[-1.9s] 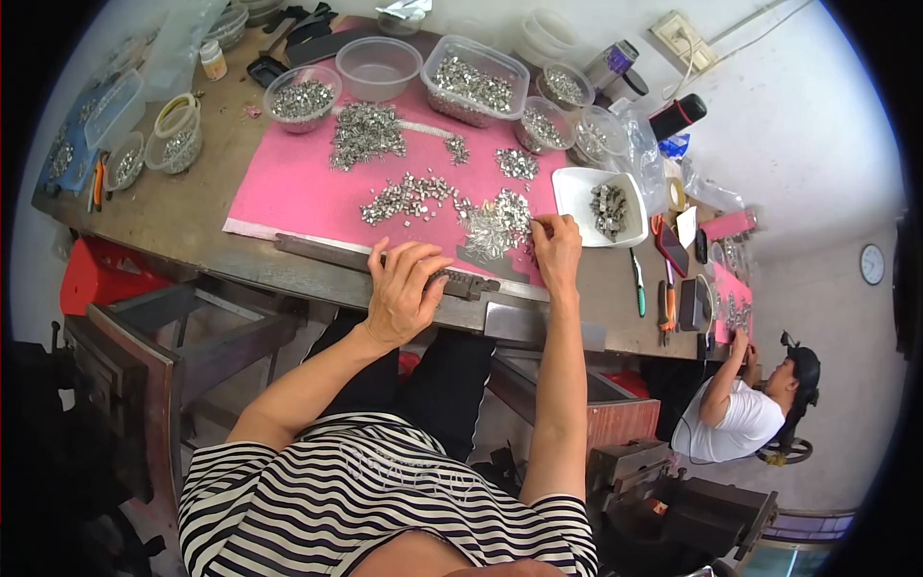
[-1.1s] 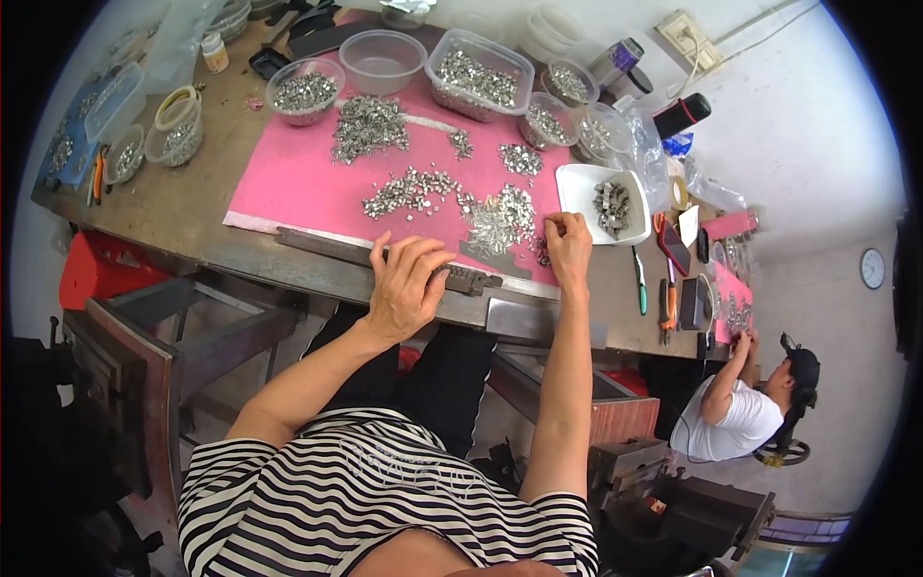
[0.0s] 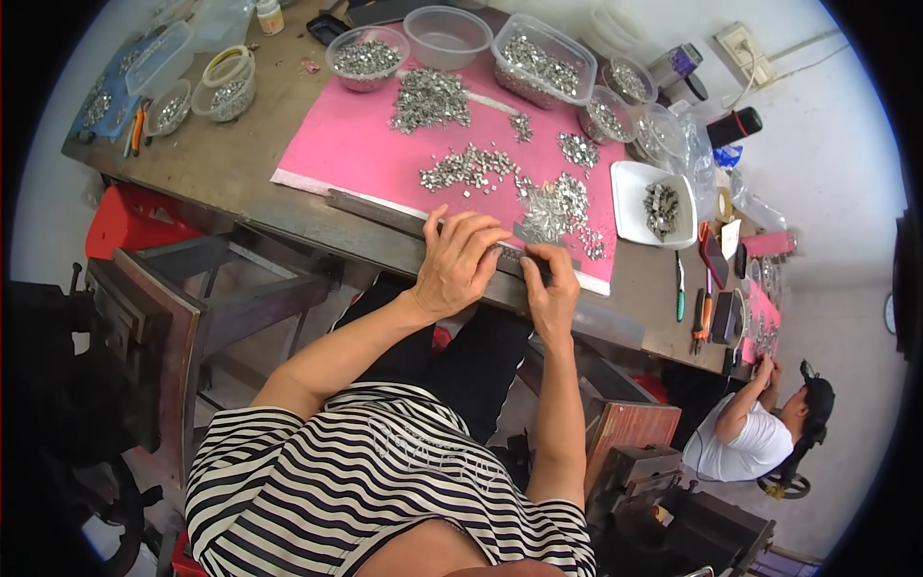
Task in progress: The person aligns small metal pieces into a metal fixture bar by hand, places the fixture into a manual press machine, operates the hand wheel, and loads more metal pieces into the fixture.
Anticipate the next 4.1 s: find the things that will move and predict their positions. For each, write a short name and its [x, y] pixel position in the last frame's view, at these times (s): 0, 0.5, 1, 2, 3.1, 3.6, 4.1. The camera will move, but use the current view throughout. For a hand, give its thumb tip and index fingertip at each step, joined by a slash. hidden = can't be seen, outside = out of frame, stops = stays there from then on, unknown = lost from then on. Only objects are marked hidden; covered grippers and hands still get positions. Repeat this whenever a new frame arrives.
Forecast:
left hand: [493, 253]/[504, 232] [427, 188]/[418, 152] [496, 243]/[472, 189] [423, 191]/[417, 185] stops
right hand: [527, 259]/[532, 248] [514, 233]/[510, 222] [490, 205]/[488, 194] [496, 207]/[496, 202] [489, 246]/[493, 240] [485, 245]/[485, 239] [468, 196]/[468, 189]

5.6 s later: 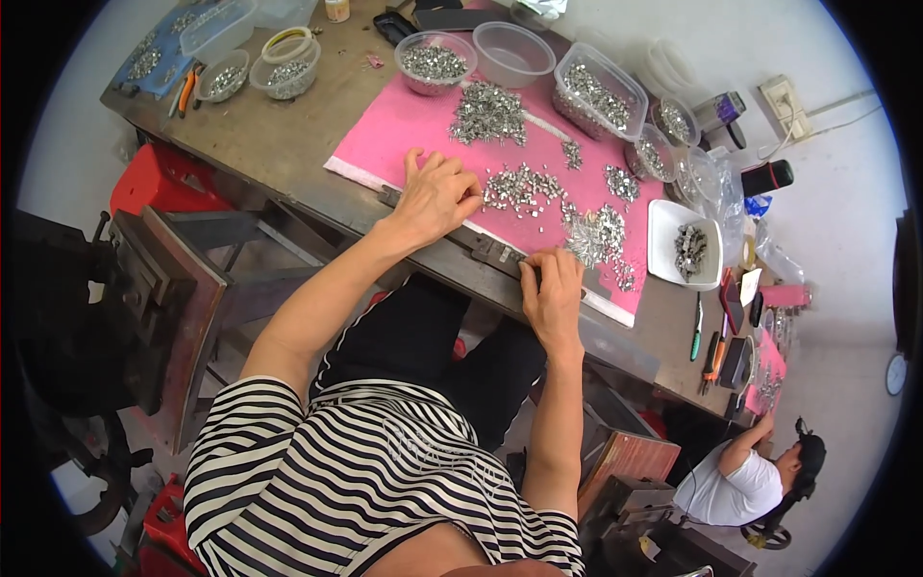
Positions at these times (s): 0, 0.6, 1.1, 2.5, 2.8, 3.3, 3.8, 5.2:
left hand: [476, 200]/[473, 193] [472, 199]/[474, 195] [499, 233]/[499, 228] [475, 188]/[477, 183] [474, 190]/[474, 183] [497, 220]/[495, 216] [529, 269]/[528, 261] [503, 228]/[511, 222]
right hand: [525, 264]/[533, 261] [529, 220]/[530, 217] [541, 254]/[545, 251] [538, 222]/[542, 219] [526, 215]/[532, 215] [552, 262]/[557, 258] [547, 277]/[550, 271] [554, 250]/[558, 244]

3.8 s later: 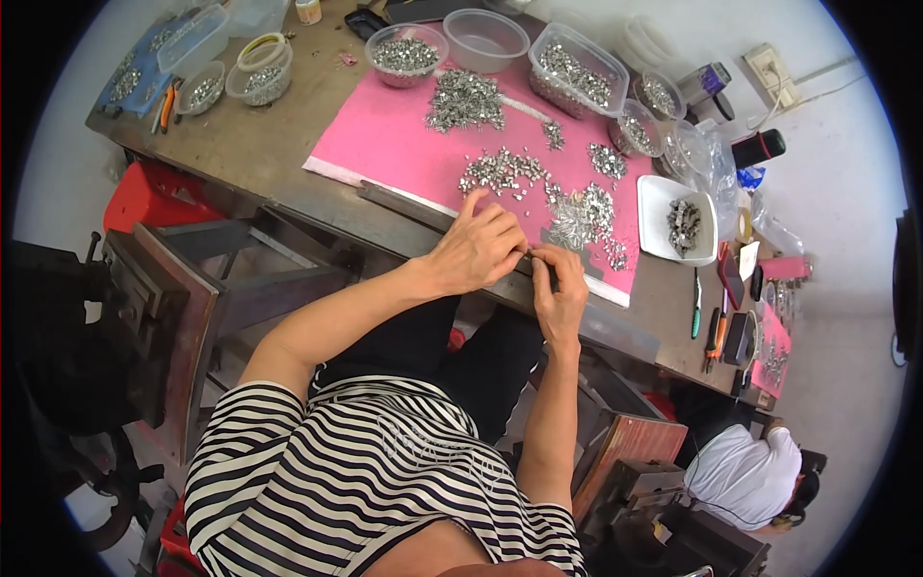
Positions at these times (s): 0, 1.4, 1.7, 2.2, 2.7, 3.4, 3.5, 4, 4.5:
left hand: [517, 254]/[516, 245] [487, 214]/[495, 207] [507, 206]/[506, 198] [506, 195]/[506, 190] [507, 193]/[505, 186] [503, 234]/[502, 226] [504, 243]/[501, 234] [497, 238]/[500, 231] [507, 244]/[506, 235]
right hand: [536, 260]/[539, 254] [542, 232]/[545, 226] [529, 213]/[534, 210] [525, 248]/[528, 244] [513, 214]/[517, 210] [521, 246]/[523, 243] [524, 245]/[526, 240] [526, 196]/[529, 193] [522, 247]/[524, 243]

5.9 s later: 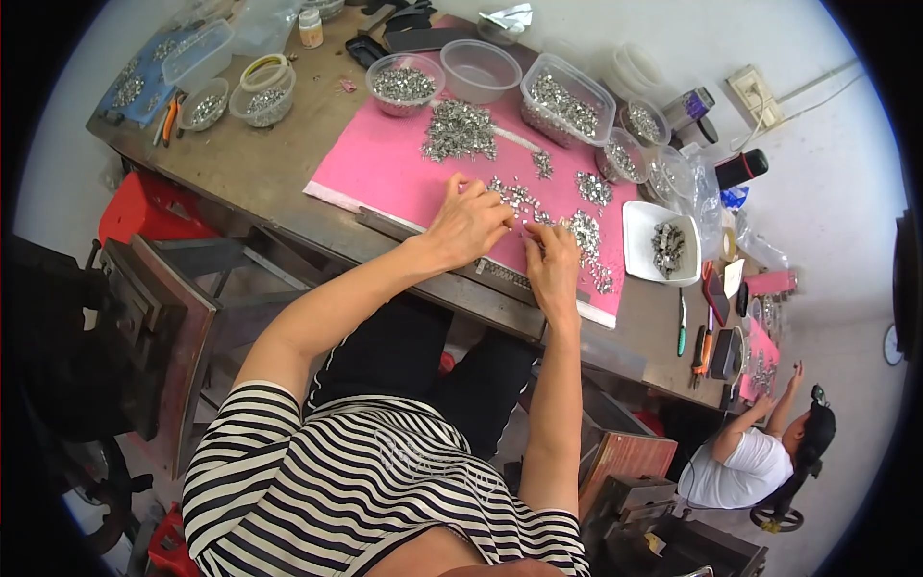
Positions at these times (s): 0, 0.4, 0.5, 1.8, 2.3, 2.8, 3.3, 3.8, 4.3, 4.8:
left hand: [504, 228]/[504, 223] [507, 231]/[505, 224] [503, 235]/[501, 229] [490, 265]/[487, 253] [491, 266]/[488, 253] [514, 211]/[515, 210] [514, 213]/[513, 206] [519, 260]/[519, 255] [517, 281]/[521, 274] [513, 277]/[517, 263]
right hand: [528, 239]/[529, 229] [514, 255]/[519, 251] [508, 264]/[513, 259] [520, 277]/[525, 273] [540, 237]/[540, 230] [530, 267]/[535, 263] [525, 282]/[527, 277] [536, 227]/[542, 224] [538, 278]/[543, 275] [541, 281]/[544, 273]

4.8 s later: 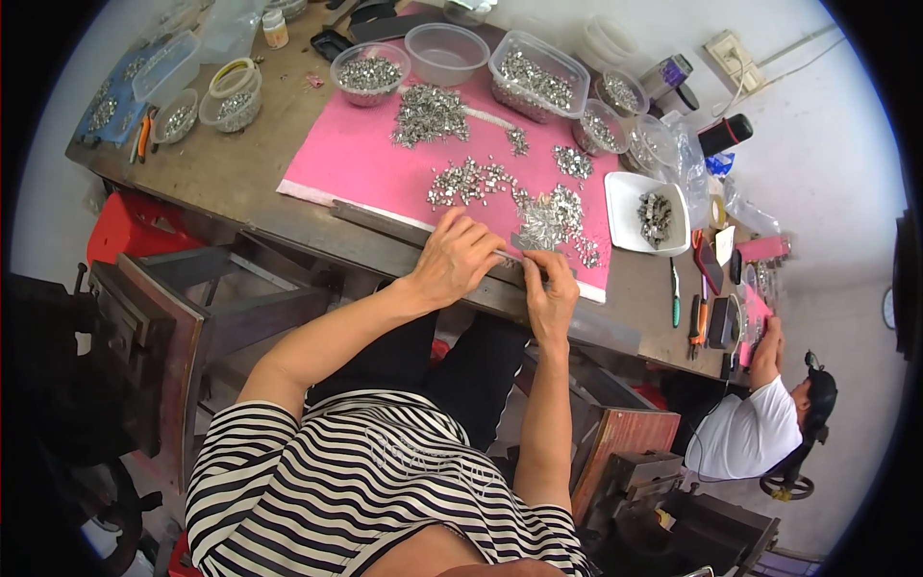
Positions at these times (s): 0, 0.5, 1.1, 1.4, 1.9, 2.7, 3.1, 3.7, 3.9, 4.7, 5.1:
long metal fixture bar: [418, 235] [418, 235] [418, 235] [418, 235] [418, 235] [418, 235] [418, 235] [454, 252] [524, 271] [500, 268] [487, 272]
left hand: [497, 258]/[499, 245] [499, 201]/[529, 171] [491, 206]/[495, 197] [497, 208]/[497, 202] [497, 208]/[497, 198] [505, 230]/[507, 224] [504, 171]/[507, 161] [372, 245]/[376, 210] [512, 283]/[523, 255] [497, 278]/[511, 246] [480, 279]/[485, 257]
right hand: [526, 261]/[529, 253] [518, 202]/[522, 197] [516, 213]/[518, 212] [519, 226]/[520, 221] [521, 239]/[523, 237] [529, 264]/[527, 259] [523, 261]/[526, 256] [542, 262]/[540, 261] [552, 262]/[555, 256] [536, 295]/[535, 286] [574, 241]/[575, 233]

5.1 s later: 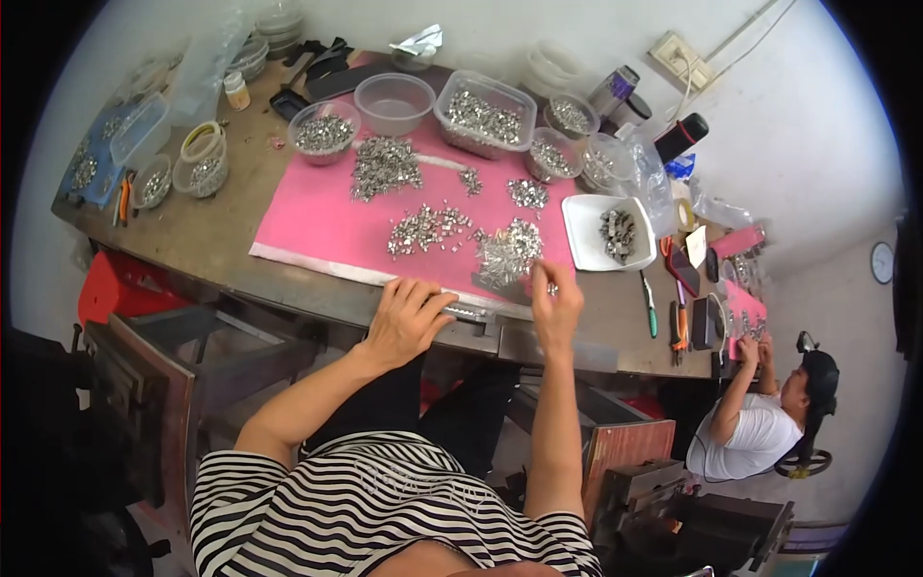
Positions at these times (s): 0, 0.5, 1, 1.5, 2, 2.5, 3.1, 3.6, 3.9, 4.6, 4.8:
left hand: [448, 318]/[450, 296] [450, 318]/[452, 296] [449, 318]/[453, 296] [453, 318]/[455, 295] [454, 317]/[455, 294] [453, 318]/[455, 293] [453, 314]/[456, 291] [460, 238]/[461, 227] [478, 195]/[475, 190] [451, 268]/[449, 268] [448, 267]/[448, 264]
right hand: [536, 269]/[536, 261] [535, 205]/[537, 205] [494, 238]/[497, 235] [472, 268]/[476, 265] [492, 300]/[492, 298] [491, 310]/[494, 309] [493, 311]/[498, 303] [509, 265]/[508, 260] [490, 194]/[491, 191] [475, 277]/[477, 272] [473, 276]/[474, 270]

